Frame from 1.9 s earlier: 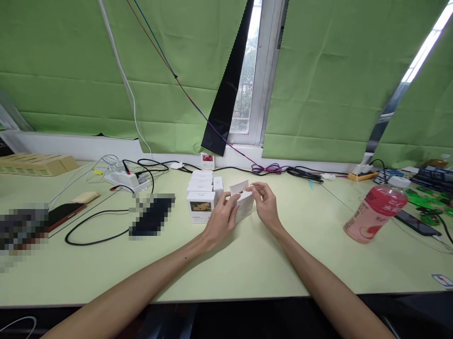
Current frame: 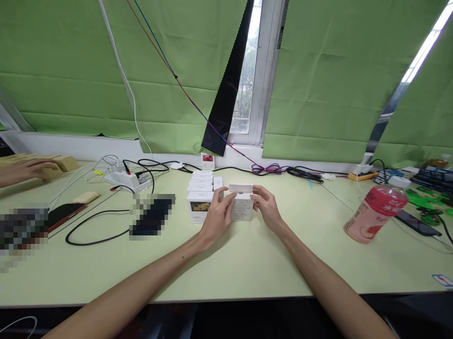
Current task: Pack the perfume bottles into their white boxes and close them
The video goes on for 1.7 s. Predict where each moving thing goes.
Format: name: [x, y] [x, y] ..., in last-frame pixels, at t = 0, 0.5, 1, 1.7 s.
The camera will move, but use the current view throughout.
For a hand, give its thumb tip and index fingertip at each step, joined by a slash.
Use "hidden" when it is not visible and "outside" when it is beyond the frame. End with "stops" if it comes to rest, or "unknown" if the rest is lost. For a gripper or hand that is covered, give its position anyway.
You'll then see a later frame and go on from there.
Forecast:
left hand: [232, 202]/[238, 195] [235, 203]/[240, 195] [236, 203]/[232, 182] [236, 203]/[237, 188]

